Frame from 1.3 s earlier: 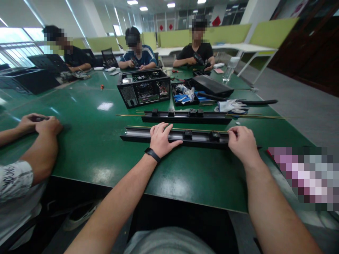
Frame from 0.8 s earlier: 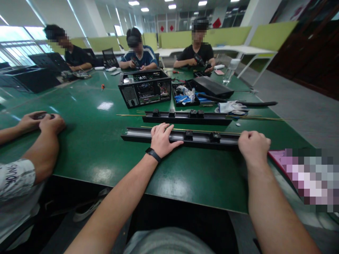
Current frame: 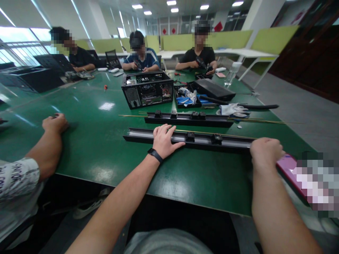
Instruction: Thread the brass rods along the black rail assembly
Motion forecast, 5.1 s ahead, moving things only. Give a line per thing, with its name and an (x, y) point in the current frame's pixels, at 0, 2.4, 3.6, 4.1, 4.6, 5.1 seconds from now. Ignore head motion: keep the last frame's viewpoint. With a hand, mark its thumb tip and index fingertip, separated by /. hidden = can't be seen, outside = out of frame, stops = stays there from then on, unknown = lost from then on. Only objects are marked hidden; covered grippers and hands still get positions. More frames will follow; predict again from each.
thin brass rod: (216, 134) (216, 135) (187, 132) (188, 132) (198, 132) (197, 133)
right hand: (266, 140)/(265, 143) (259, 138)/(256, 140) (224, 134)/(224, 137) (225, 135)/(224, 136) (234, 133)/(236, 135) (214, 139)/(221, 135)

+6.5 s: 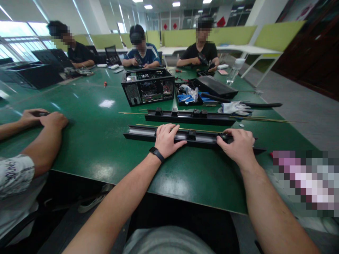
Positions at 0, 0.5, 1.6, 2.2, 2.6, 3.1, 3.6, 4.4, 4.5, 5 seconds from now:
thin brass rod: (198, 131) (198, 131) (192, 129) stops
right hand: (218, 137)/(223, 133) (221, 134)/(228, 130) (230, 132)/(229, 137) (230, 134)/(227, 133) (223, 137)/(222, 133) (223, 137)/(221, 133) (220, 139)/(221, 133) stops

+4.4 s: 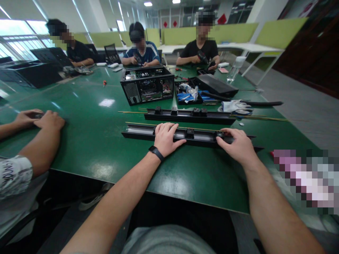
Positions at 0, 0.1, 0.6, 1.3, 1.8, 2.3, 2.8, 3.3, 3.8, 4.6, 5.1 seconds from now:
thin brass rod: (189, 128) (189, 128) (189, 128) (189, 128) (189, 128) (189, 128) (189, 128) (189, 128) (189, 128) (190, 127) (205, 129)
right hand: (217, 137)/(220, 132) (217, 138)/(220, 132) (217, 138)/(220, 131) (216, 137)/(220, 132) (216, 137)/(219, 131) (214, 137)/(218, 131) (213, 136)/(219, 130) (213, 136)/(219, 132) (214, 136)/(219, 131) (227, 130)/(224, 132) (251, 132)/(248, 134)

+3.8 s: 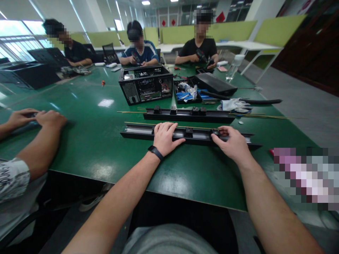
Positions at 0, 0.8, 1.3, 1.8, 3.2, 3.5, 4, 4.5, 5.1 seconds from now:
thin brass rod: (188, 127) (188, 127) (203, 128) (209, 129) (215, 129) (195, 127) (186, 126) (185, 127) (206, 129)
right hand: (212, 135)/(217, 130) (225, 129)/(222, 131) (249, 131)/(246, 133) (257, 132)/(254, 134) (264, 133)/(262, 134) (238, 130)/(232, 132) (224, 130)/(220, 131) (222, 130)/(219, 130) (253, 130)/(250, 132)

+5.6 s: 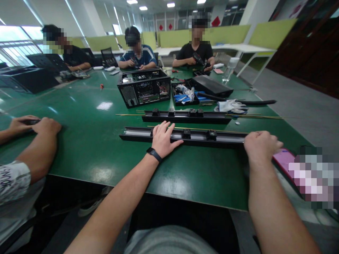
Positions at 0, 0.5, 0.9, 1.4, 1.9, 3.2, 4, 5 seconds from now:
thin brass rod: (211, 131) (212, 131) (215, 131) (216, 131) (191, 129) (196, 129) (204, 131) (211, 131)
right hand: (256, 134)/(255, 135) (259, 134)/(259, 134) (263, 134)/(265, 136) (262, 135)/(263, 136) (229, 131)/(226, 133) (237, 132)/(234, 134) (250, 132)/(247, 134) (259, 135)/(259, 137)

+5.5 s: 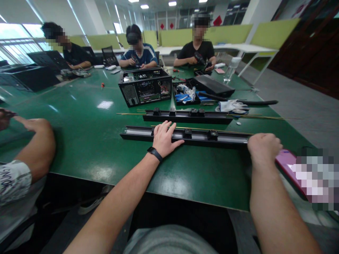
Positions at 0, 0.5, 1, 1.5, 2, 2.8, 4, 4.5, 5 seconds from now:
thin brass rod: (214, 131) (216, 131) (209, 130) (188, 128) (186, 128) (186, 128) (187, 128) (196, 129) (211, 130)
right hand: (262, 135)/(263, 138) (264, 135)/(265, 138) (258, 133)/(256, 135) (227, 130)/(224, 133) (223, 131)/(221, 133) (223, 130)/(222, 133) (223, 131)/(223, 134) (237, 130)/(233, 134) (256, 133)/(256, 136)

